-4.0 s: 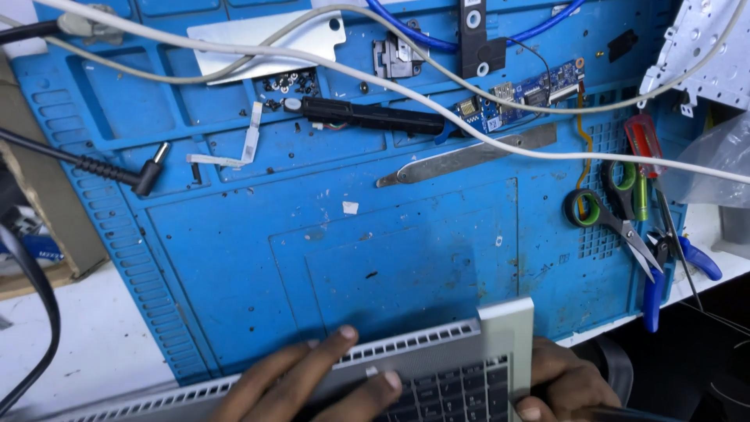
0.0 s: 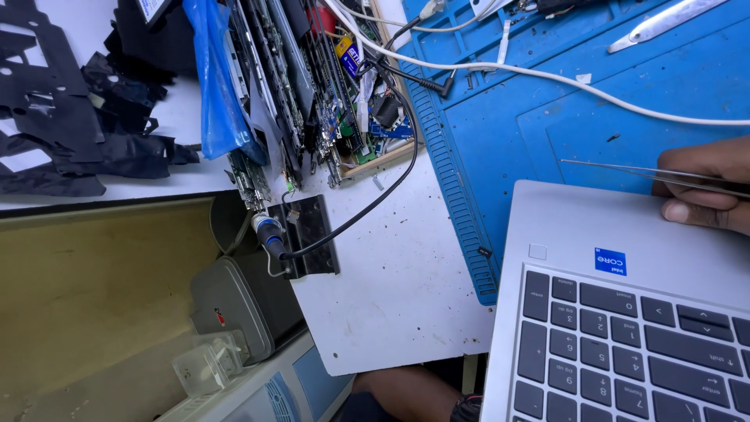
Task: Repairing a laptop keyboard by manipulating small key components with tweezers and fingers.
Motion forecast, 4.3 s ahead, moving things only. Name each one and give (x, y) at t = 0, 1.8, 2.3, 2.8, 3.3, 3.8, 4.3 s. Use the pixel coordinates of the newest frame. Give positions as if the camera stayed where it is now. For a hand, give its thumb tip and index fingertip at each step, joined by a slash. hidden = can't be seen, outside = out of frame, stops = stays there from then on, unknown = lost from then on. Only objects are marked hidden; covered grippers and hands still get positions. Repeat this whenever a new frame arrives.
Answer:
silver laptop top case with black keyboard: (627, 322) hidden hidden (532, 334) (576, 313) (579, 327) (564, 297)
metal tweezers: (674, 177) hidden outside (673, 382) (728, 384) outside outside

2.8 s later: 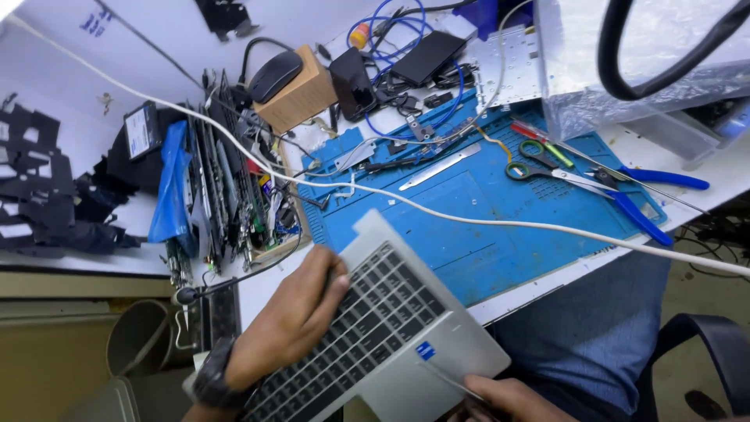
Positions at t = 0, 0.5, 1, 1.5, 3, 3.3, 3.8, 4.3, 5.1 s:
silver laptop top case with black keyboard: (357, 346) (381, 328) (375, 329) (370, 315) (365, 316) (363, 311) (365, 317) (365, 322) (370, 321)
metal tweezers: (459, 386) (499, 390) (511, 223) (485, 212) (439, 214) stops
left hand: (344, 275)/(342, 286) (410, 252)/(409, 260) (430, 233)/(431, 237) (447, 220)/(450, 225) (430, 237)/(438, 202) (422, 239)/(432, 208) (432, 237)/(435, 205) (438, 237)/(434, 206) (438, 234)/(438, 198)
right hand: (472, 379)/(444, 399) outside (530, 238)/(540, 236) (494, 232)/(491, 222) (455, 244)/(457, 238) (456, 245)/(458, 239) (460, 250)/(462, 244) (457, 248)/(462, 246) (474, 251)/(474, 240)

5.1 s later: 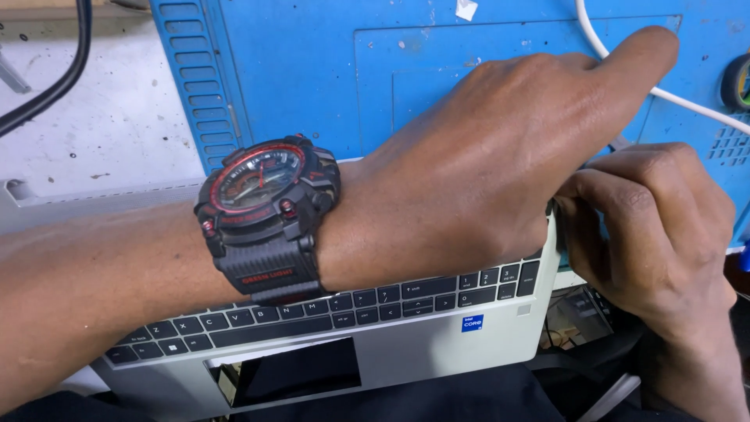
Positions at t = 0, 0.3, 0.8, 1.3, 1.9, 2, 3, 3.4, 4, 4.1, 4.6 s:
silver laptop top case with black keyboard: (322, 311) (322, 312) (325, 310) (326, 308) (329, 307) (330, 306) (335, 309) (334, 315) (343, 319) (350, 318) (360, 323)
left hand: (545, 159)/(654, 83) (574, 151)/(676, 56) (585, 150)/(695, 41) (573, 155)/(668, 62) (568, 149)/(647, 77) (566, 150)/(642, 83) (555, 144)/(603, 113) (559, 143)/(600, 127) (547, 183)/(573, 191) (544, 192)/(571, 203) (537, 179)/(553, 199)
right hand: (559, 197)/(572, 176) (564, 189)/(574, 178) (561, 189)/(573, 180) (567, 187)/(574, 182) (573, 186)/(576, 185) (576, 184)/(575, 184) (565, 180)/(573, 182) (572, 187)/(571, 191) (566, 218)/(596, 192) (567, 227)/(597, 201) (573, 204)/(584, 200)

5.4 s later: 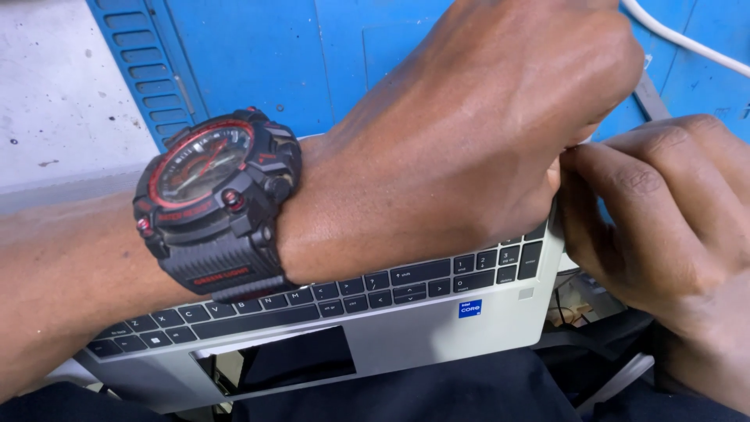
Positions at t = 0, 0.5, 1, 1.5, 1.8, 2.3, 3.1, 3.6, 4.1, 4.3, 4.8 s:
silver laptop top case with black keyboard: (316, 302) (313, 299) (317, 288) (298, 291) (295, 281) (284, 263) (282, 271) (287, 263) (293, 259) (298, 260) (312, 251)
metal tweezers: (653, 103) (653, 103) (653, 103) outside outside outside (715, 139) (735, 120) (746, 119) outside outside
left hand: (513, 131)/(521, 119) (542, 110)/(529, 123) (501, 129)/(519, 134) (542, 129)/(585, 121) (547, 120)/(591, 111) (545, 103)/(581, 105) (531, 108)/(584, 90) (541, 104)/(567, 95) (533, 98)/(560, 96) (538, 98)/(581, 97) (547, 105)/(585, 95)
right hand: (569, 150)/(572, 160) (589, 166)/(579, 156) (654, 178)/(696, 137) (745, 234)/(690, 249) (730, 231)/outside (683, 199)/(655, 174) (671, 188)/(643, 165) (708, 179)/(669, 157) (699, 180)/(674, 157) (701, 177)/(675, 154) (690, 172)/(664, 153)

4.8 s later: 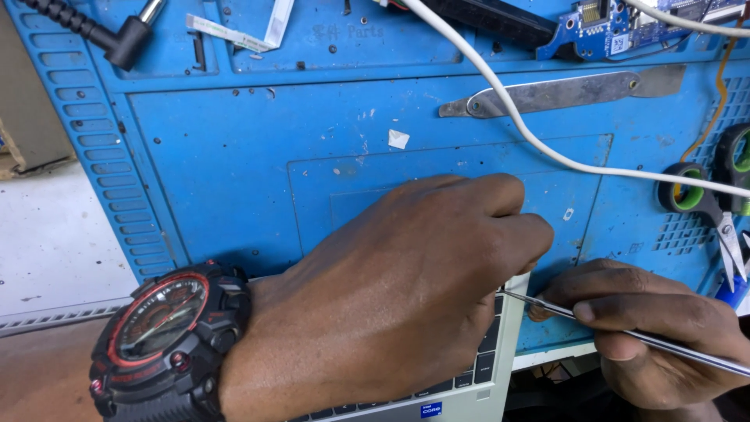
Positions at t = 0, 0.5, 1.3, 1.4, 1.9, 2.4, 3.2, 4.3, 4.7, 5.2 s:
silver laptop top case with black keyboard: (302, 416) (297, 418) (285, 421) (286, 421) outside outside (299, 421) outside outside outside
metal tweezers: (633, 334) (626, 341) (623, 337) (624, 337) (623, 336) (633, 336) (632, 337) (629, 331) (628, 319) (625, 321)
left hand: (493, 286)/(518, 293) (486, 279)/(513, 292) (476, 277)/(500, 293) (474, 276)/(497, 295) (479, 280)/(505, 297) (506, 310)/(496, 338) (499, 319)/(521, 314) (496, 279)/(517, 300) (489, 273)/(503, 301) (503, 269)/(512, 308)
right hand: (603, 340)/(589, 311) (597, 352)/(577, 317) (599, 345)/(586, 316) (596, 345)/(586, 316) (594, 345)/(584, 313) (594, 340)/(582, 308) (593, 340)/(578, 307) (585, 341)/(570, 309) (604, 318)/(590, 297) (589, 316)/(591, 291)

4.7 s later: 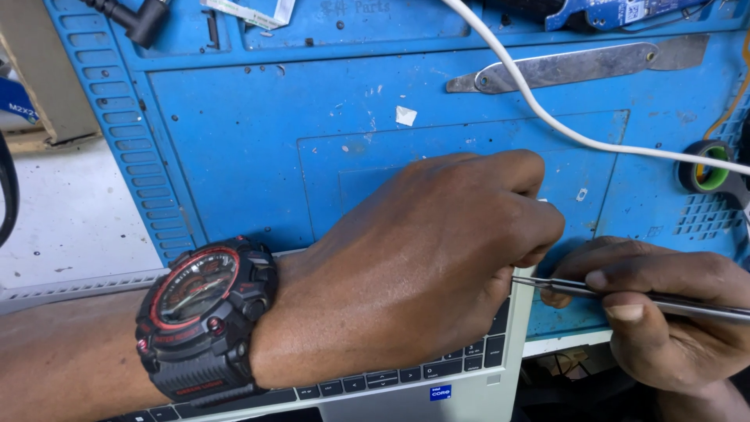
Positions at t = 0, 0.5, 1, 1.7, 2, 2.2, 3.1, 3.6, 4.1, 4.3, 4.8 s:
silver laptop top case with black keyboard: (299, 393) (293, 392) (290, 393) (288, 395) (292, 392) (294, 393) (284, 398) stops
left hand: (495, 249)/(509, 275) (510, 245)/(518, 283) (508, 246)/(507, 283) (511, 247)/(509, 280) (511, 247)/(512, 277) (516, 252)/(532, 276) (513, 254)/(518, 282) (515, 252)/(519, 280) (526, 266)/(500, 280) (523, 260)/(504, 280) (515, 246)/(514, 279)
right hand: (618, 299)/(605, 279) (603, 298)/(606, 273) (589, 302)/(594, 280) (585, 301)/(594, 275) (593, 303)/(604, 274) (595, 296)/(596, 276) (604, 288)/(593, 271) (598, 291)/(597, 263) (593, 292)/(594, 255) (592, 289)/(595, 258) (597, 290)/(597, 260)

